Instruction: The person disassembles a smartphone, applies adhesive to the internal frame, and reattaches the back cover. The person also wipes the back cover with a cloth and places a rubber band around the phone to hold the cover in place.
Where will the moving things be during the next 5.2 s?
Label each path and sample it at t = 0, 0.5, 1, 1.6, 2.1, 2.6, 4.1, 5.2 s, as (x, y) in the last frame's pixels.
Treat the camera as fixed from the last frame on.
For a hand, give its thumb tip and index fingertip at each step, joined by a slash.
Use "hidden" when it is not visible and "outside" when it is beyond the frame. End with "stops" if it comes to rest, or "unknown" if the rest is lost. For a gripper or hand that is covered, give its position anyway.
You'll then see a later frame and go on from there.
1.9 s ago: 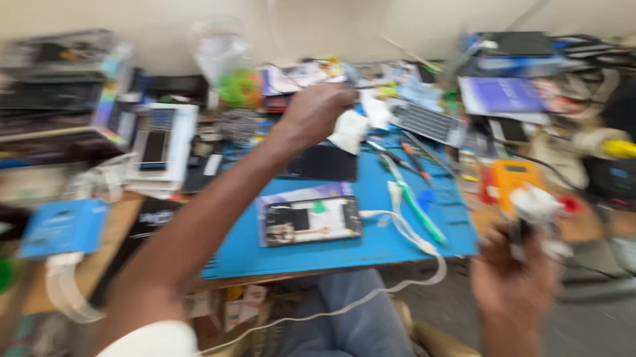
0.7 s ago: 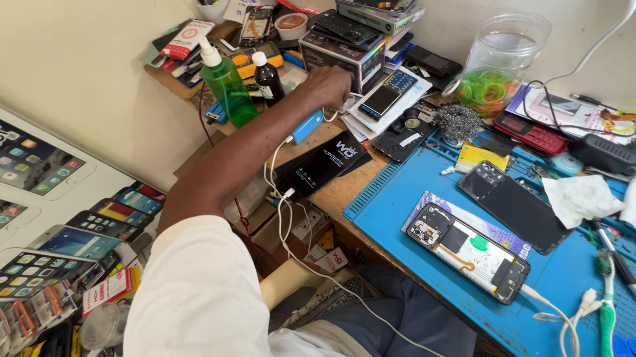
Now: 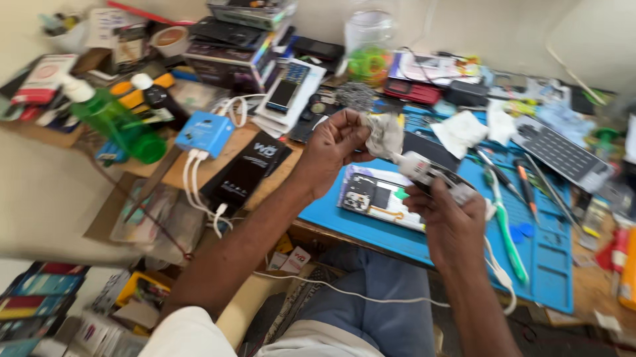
black and white glue tube: (437, 178) (439, 190) (372, 288) (381, 303) (442, 266) (414, 255) (428, 196) (417, 199)
small crumpled stained tissue: (383, 136) (391, 155) (332, 262) (336, 280) (316, 205) (376, 225) (328, 169) (327, 175)
left hand: (361, 129)/(364, 128) (391, 169)/(393, 161) (335, 257)/(332, 264) (331, 283)/(328, 278) (310, 207)/(314, 207) (367, 227)/(371, 219) (327, 164)/(318, 170) (327, 172)/(321, 179)
right hand: (442, 188)/(428, 184) (435, 198)/(430, 193) (364, 306)/(368, 268) (384, 320)/(371, 292) (438, 280)/(431, 261) (410, 265)/(408, 243) (421, 197)/(428, 191) (416, 201)/(421, 198)

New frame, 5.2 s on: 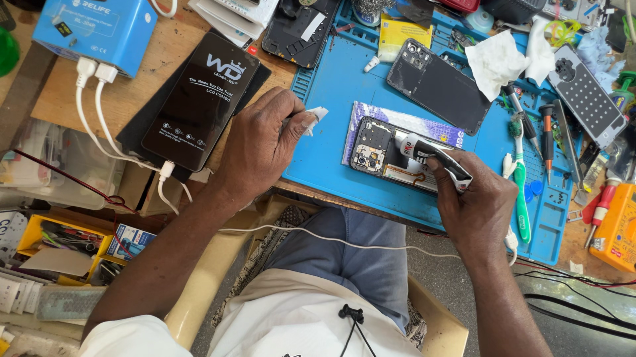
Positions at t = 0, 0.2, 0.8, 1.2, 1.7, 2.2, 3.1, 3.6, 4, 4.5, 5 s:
black and white glue tube: (433, 157) (434, 157) (426, 236) (424, 252) (435, 194) (429, 192) (429, 194) (426, 243) (450, 188) (434, 176) (433, 175)
small crumpled stained tissue: (315, 119) (316, 120) (358, 195) (339, 206) (290, 136) (290, 135) (276, 122) (365, 219) (300, 154) (293, 143) (293, 144)
left hand: (317, 116)/(303, 123) (317, 116)/(301, 122) (343, 190)/(360, 183) (331, 198)/(330, 197) (284, 116)/(289, 119) (280, 120)/(287, 121) (268, 118)/(278, 108) (354, 222)/(363, 206) (301, 158)/(289, 156) (300, 144)/(283, 137) (302, 144)/(284, 138)
right hand: (433, 160)/(439, 155) (433, 162)/(439, 157) (421, 231)/(428, 220) (423, 248)/(432, 235) (430, 193)/(439, 184) (425, 194)/(433, 186) (428, 200)/(435, 190) (412, 244)/(417, 226) (443, 189)/(451, 186) (430, 177)/(437, 173) (430, 176)/(436, 174)

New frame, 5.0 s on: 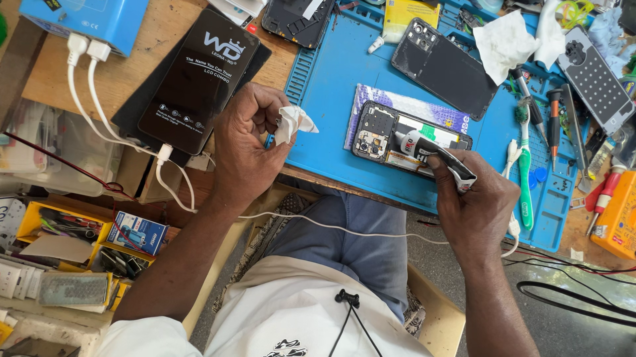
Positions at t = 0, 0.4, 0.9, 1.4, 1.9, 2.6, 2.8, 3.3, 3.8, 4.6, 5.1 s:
black and white glue tube: (437, 157) (436, 159) (436, 163) (509, 200) (409, 218) (353, 161) (292, 118) (337, 112) (352, 118) (355, 125) (365, 149)
small white glue cap: (377, 45) (377, 45) (377, 45) (377, 45) (377, 45) (377, 45) (377, 45) (414, 25) (415, 61) (412, 75) (407, 121)
small crumpled stained tissue: (293, 123) (292, 122) (291, 119) (302, 131) (293, 93) (279, 27) stops
left hand: (302, 124)/(283, 116) (300, 124)/(281, 115) (298, 121)/(281, 110) (284, 139)/(307, 123) (357, 181)/(358, 167) (308, 136)/(341, 84) (287, 107)/(305, 66) (334, 110)/(354, 77) (354, 122)/(365, 79) (364, 129)/(367, 84) (383, 153)/(377, 101)
right hand: (434, 158)/(441, 156) (433, 160)/(441, 158) (432, 163)/(440, 161) (491, 198)/(506, 189) (404, 207)/(412, 196) (421, 147)/(378, 137) (414, 37)/(402, 30) (415, 36)/outside (429, 68)/(421, 44) (416, 87)/(417, 52) (409, 134)/(413, 113)

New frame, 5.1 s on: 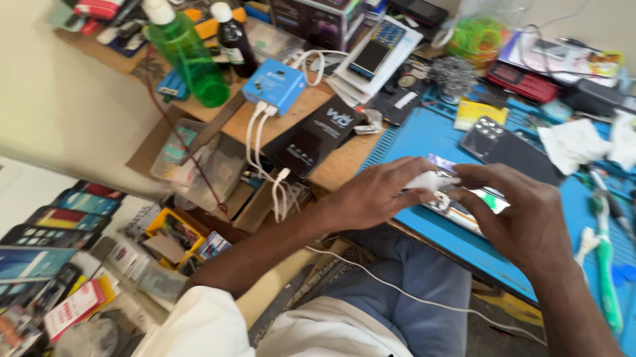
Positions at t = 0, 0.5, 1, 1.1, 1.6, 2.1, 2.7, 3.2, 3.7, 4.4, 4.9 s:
black and white glue tube: (422, 183) (461, 126) (416, 107) stops
small white glue cap: (454, 180) hidden hidden hidden hidden (445, 105) stops
white wiping cloth: (573, 145) (573, 145) (573, 145) (573, 145) (573, 145) (573, 145) (573, 145) (560, 143) (560, 144) (444, 147) (425, 157)
dark phone back cover: (512, 154) (509, 156) (516, 154) (528, 147) (542, 148) (540, 195) (436, 194) (429, 191) (425, 194) (431, 205) (426, 200)
left hand: (436, 200)/(435, 171) (441, 136)/(444, 119) (453, 126)/(467, 98) (471, 129)/(485, 94) (491, 120)/(492, 128) (442, 151)/(465, 126) (392, 145)/(465, 155) (385, 140)/(455, 154) (383, 139)/(452, 151) (393, 147)/(450, 157) (395, 146)/(451, 153)
right hand: (455, 188)/(458, 175) (517, 159)/(522, 147) (525, 165)/(538, 126) (545, 140)/(551, 125) (597, 142)/(540, 141) (543, 230)/(550, 187) (530, 173)/(508, 184) (577, 137)/(581, 134) (574, 145)/(581, 144) (467, 172)/(455, 155) (448, 180)/(439, 159)

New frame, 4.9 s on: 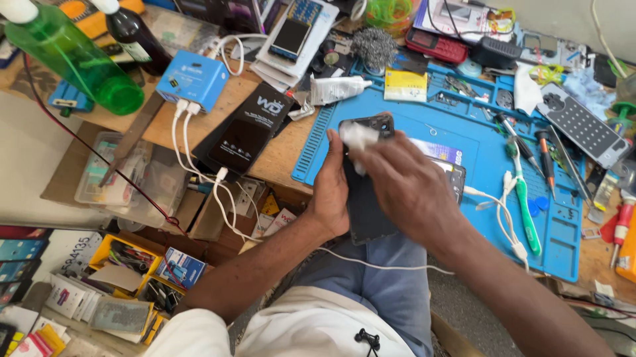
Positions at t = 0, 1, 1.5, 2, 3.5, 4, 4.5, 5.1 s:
white wiping cloth: (359, 139) (363, 173) (528, 116) stops
dark phone back cover: (370, 180) (359, 176) (407, 279) (413, 189) (406, 184) (397, 190) (410, 198) (417, 204)
smartphone body: (447, 178) (447, 178) (447, 178) (447, 178) (447, 178) (396, 189) (412, 202) (425, 208)
white multi-head charging cable: (510, 230) (510, 230) (510, 230) (510, 230) (510, 230) (429, 310) (387, 291) (391, 286)
left hand: (331, 132)/(385, 129) (320, 136)/(374, 132) (337, 247)/(420, 233) (328, 181)/(336, 135) (362, 177)/(364, 146) (384, 207)/(386, 189) (398, 196)/(410, 182) (407, 201)/(418, 189)
right hand: (386, 158)/(373, 139) (400, 176)/(388, 164) (500, 249)/(442, 227) (437, 238)/(428, 193) (423, 221)/(418, 168) (397, 239)/(427, 184) (430, 208)/(431, 190) (439, 208)/(446, 187)

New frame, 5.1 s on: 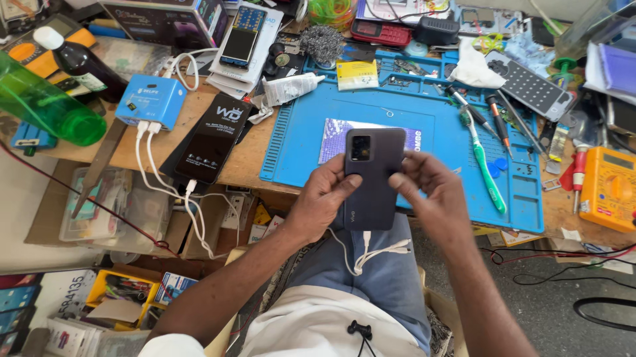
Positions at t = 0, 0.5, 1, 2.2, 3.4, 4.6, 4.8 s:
small crumpled stained tissue: (260, 110) (260, 110) (260, 110) (260, 110) (260, 110) (260, 95) (309, 127)
dark phone back cover: (373, 178) (377, 189) (377, 193) (371, 198) (382, 149) (238, 136) (249, 136)
smartphone body: (373, 180) (374, 191) (374, 193) (368, 198) (382, 154) (217, 142) (229, 140)
white multi-head charging cable: (363, 260) (358, 258) (354, 250) (351, 266) (358, 244) (269, 232) (274, 226)
left hand: (361, 178)/(371, 164) (361, 155)/(374, 151) (365, 160)/(376, 158) (364, 153)/(370, 156) (354, 193)/(354, 192) (246, 152)/(240, 136) (260, 152)/(252, 136)
right hand: (394, 178)/(398, 157) (402, 162)/(406, 150) (395, 165)/(400, 154) (394, 159)/(397, 155) (380, 201)/(377, 174) (276, 102)/(276, 98) (313, 128)/(314, 122)

